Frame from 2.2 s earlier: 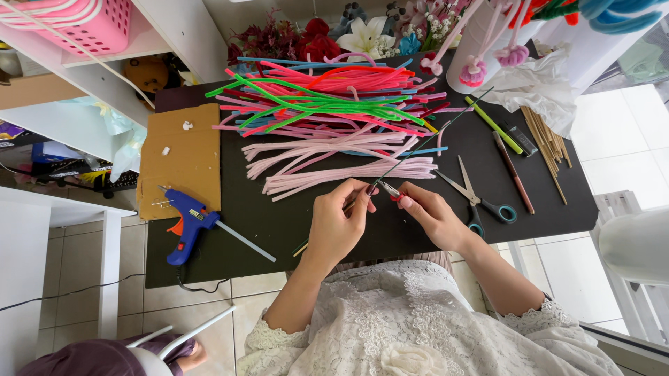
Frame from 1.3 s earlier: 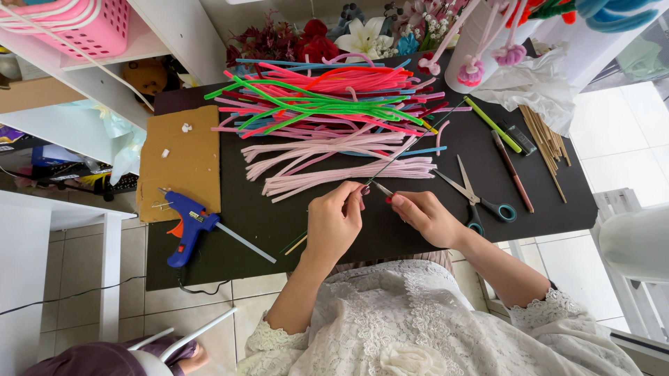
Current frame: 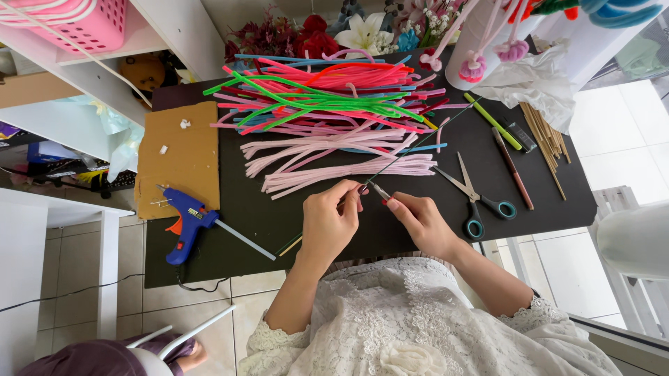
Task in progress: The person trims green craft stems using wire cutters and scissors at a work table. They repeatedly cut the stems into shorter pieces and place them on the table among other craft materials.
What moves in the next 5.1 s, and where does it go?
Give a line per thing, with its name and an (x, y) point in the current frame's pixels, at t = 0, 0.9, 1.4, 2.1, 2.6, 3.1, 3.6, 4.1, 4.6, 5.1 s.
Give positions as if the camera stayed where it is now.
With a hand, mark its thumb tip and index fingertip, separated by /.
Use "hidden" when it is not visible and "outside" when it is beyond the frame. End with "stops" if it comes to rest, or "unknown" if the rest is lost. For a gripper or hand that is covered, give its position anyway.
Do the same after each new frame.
green wire stem with wooden skewer: (376, 174) (358, 180) (352, 174) (340, 174) (326, 175) (317, 141) (315, 128) (313, 131) (349, 151) (382, 180)
red-handled wire cutters: (386, 198) (443, 196) (504, 170) (528, 167) stops
scissors with black and teal handles: (474, 196) (474, 196) (474, 196) (474, 196) (474, 196) (468, 206) (481, 210) (466, 213) (433, 213) (394, 203)
left hand: (355, 188)/(367, 193) (348, 192)/(361, 190) (332, 194)/(346, 186) (323, 195)/(337, 192) (313, 195)/(325, 194) (316, 166)/(320, 158) (316, 160)/(322, 152) (328, 192)/(334, 184) (340, 183)/(342, 174) (358, 205)/(365, 199)
right hand: (392, 199)/(402, 222) (463, 188)/(431, 217) (512, 172)/(492, 182) (523, 179)/(536, 170) (477, 227)/(499, 206) (478, 235)/(495, 223) (483, 246)/(479, 224) (466, 243)/(461, 219) (439, 246)/(438, 227) (402, 234)/(407, 223)

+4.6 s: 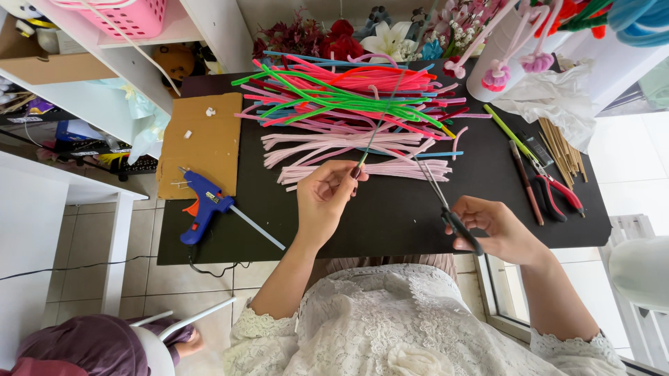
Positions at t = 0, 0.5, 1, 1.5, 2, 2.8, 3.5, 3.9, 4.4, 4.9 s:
green wire stem with wooden skewer: (370, 144) (399, 176) (399, 176) (391, 181) (387, 182) (375, 196) (370, 196) (377, 193) (386, 199) (386, 199)
scissors with black and teal handles: (447, 212) (409, 200) (407, 200) (402, 204) (400, 205) (399, 218) (400, 215) (408, 217) (402, 212) (402, 212)
left hand: (358, 174)/(360, 166) (373, 199)/(380, 193) (372, 198)/(381, 194) (368, 200)/(376, 197) (364, 200)/(374, 196) (362, 205)/(371, 203) (359, 203)/(366, 201) (363, 201)/(372, 200) (368, 208)/(380, 204) (368, 208)/(381, 205)
right hand: (450, 246)/(450, 228) (414, 231)/(419, 222) (411, 230)/(417, 222) (404, 231)/(410, 224) (401, 231)/(409, 222) (401, 239)/(407, 245) (413, 237)/(421, 230) (411, 243)/(408, 243) (405, 241)/(410, 237) (407, 241)/(412, 237)

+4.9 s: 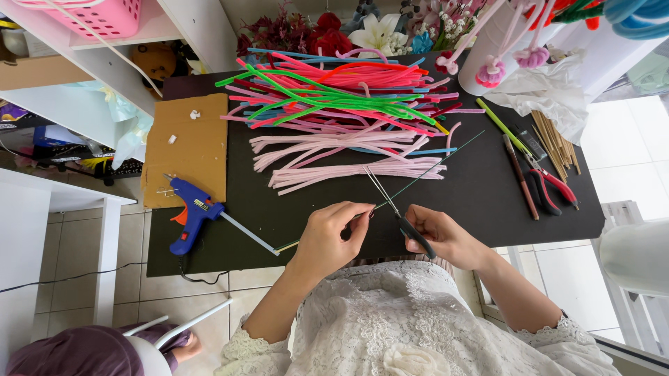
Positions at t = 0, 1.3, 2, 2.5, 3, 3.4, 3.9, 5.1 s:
green wire stem with wooden skewer: (383, 204) (377, 217) (366, 206) (364, 198) (368, 193) (377, 204) (379, 196) (386, 202)
scissors with black and teal handles: (398, 214) (396, 230) (389, 224) (406, 243) (452, 202) hidden hidden (452, 201)
left hand: (364, 214)/(378, 210) (362, 222)/(373, 221) (359, 211)/(365, 208) (352, 204)/(359, 203) (348, 199)/(354, 198) (365, 205)/(372, 208) (365, 198)/(370, 199) (368, 205)/(377, 207)
right hand: (405, 245)/(409, 240) (408, 259)/(402, 260) (387, 256)/(402, 249) (415, 267)/(407, 267) (467, 214)/(472, 211) (400, 201)/(404, 220) (392, 195)/(402, 203) (403, 198)/(405, 210)

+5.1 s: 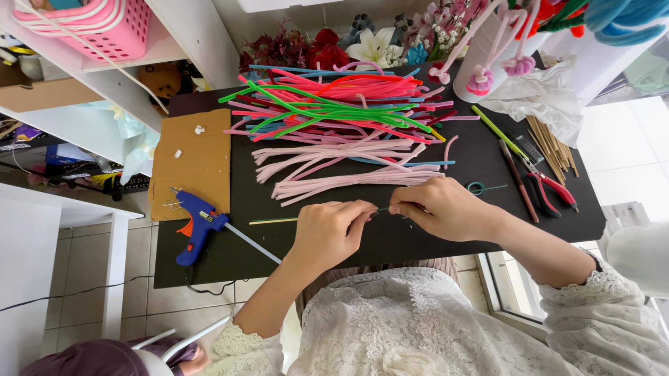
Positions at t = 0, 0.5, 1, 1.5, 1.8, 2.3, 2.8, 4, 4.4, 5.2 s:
green wire stem with wooden skewer: (382, 209) (377, 204) (357, 182) (276, 153) (279, 162) (301, 158) (355, 157) (380, 172) (386, 179) (389, 191)
red-handled wire cutters: (540, 176) (540, 176) (537, 176) (535, 174) (512, 189) (472, 185) (450, 172) (417, 192) (410, 197) (406, 199)
left hand: (364, 212)/(372, 214) (365, 209)/(371, 210) (340, 195)/(346, 191) (288, 184)/(294, 173) (310, 193)/(316, 184) (325, 193)/(330, 184) (347, 193)/(353, 182) (355, 208)/(368, 202) (362, 207)/(377, 199) (363, 214)/(381, 207)
right hand: (398, 204)/(401, 216) (415, 202)/(411, 198) (533, 191)/(545, 184) (529, 192)/(545, 180) (510, 210)/(512, 197) (467, 199)/(479, 207) (426, 184)/(421, 198) (439, 191)/(427, 233) (435, 202)/(417, 247) (427, 202)/(405, 245)

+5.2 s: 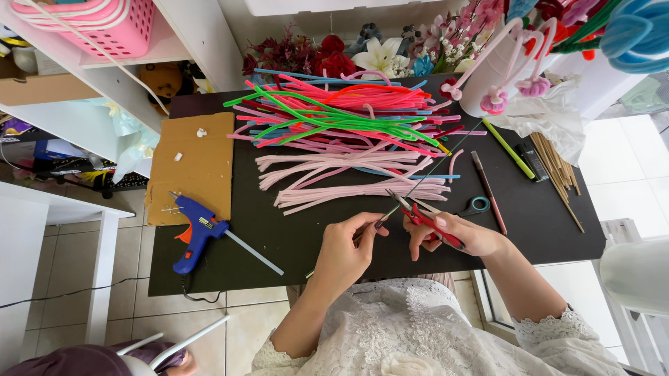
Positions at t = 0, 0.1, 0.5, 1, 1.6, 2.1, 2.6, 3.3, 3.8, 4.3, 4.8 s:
green wire stem with wooden skewer: (398, 205) (398, 205) (397, 205) (396, 205) (398, 208) (382, 199) (374, 198) (374, 195) (370, 187) (370, 190) (369, 197)
red-handled wire cutters: (416, 214) (416, 214) (415, 213) (415, 213) (415, 215) (402, 203) (395, 199) (392, 201) (388, 187) (388, 193) (387, 200)
left hand: (371, 227)/(390, 221) (371, 227)/(390, 221) (370, 226)/(388, 219) (369, 223)/(384, 218) (370, 224)/(386, 215) (357, 223)/(371, 210) (352, 217)/(364, 206) (349, 215)/(362, 204) (345, 206)/(357, 193) (346, 208)/(357, 198) (341, 207)/(355, 207)
right hand: (438, 218)/(413, 260) (434, 219)/(409, 260) (426, 219)/(410, 257) (418, 220)/(425, 244) (419, 218)/(412, 235) (396, 210)/(407, 218) (384, 205)/(397, 216) (382, 224)/(389, 219) (374, 193)/(387, 201) (369, 199)/(380, 206) (368, 207)/(380, 214)

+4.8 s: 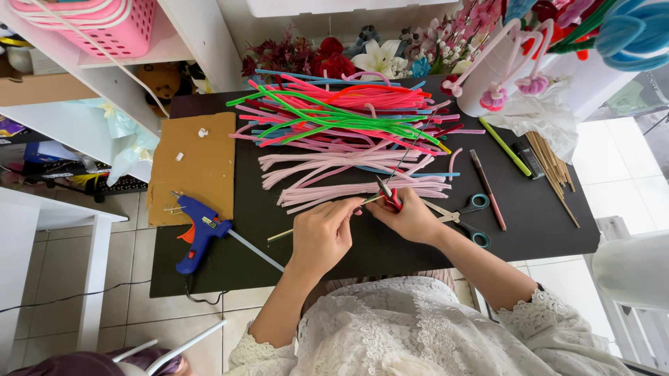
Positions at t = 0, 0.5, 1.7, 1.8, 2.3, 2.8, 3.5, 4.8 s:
green wire stem with wooden skewer: (376, 196) (374, 208) (367, 202) (369, 207) (357, 204) (368, 202) (374, 191) (381, 196)
red-handled wire cutters: (391, 200) (386, 210) (382, 204) (384, 207) (370, 210) (385, 210) (401, 206) (401, 207)
left hand: (349, 206)/(363, 206) (343, 208)/(363, 215) (341, 212)/(357, 211) (344, 215)/(357, 215) (339, 214)/(345, 214) (354, 210)/(353, 209) (357, 202)/(361, 201) (362, 209)/(369, 204)
right hand: (372, 208)/(384, 214) (361, 233)/(382, 235) (363, 211)/(383, 221) (365, 222)/(385, 229) (354, 227)/(371, 232) (391, 201)/(385, 228) (414, 194)/(401, 225) (405, 214)/(407, 224)

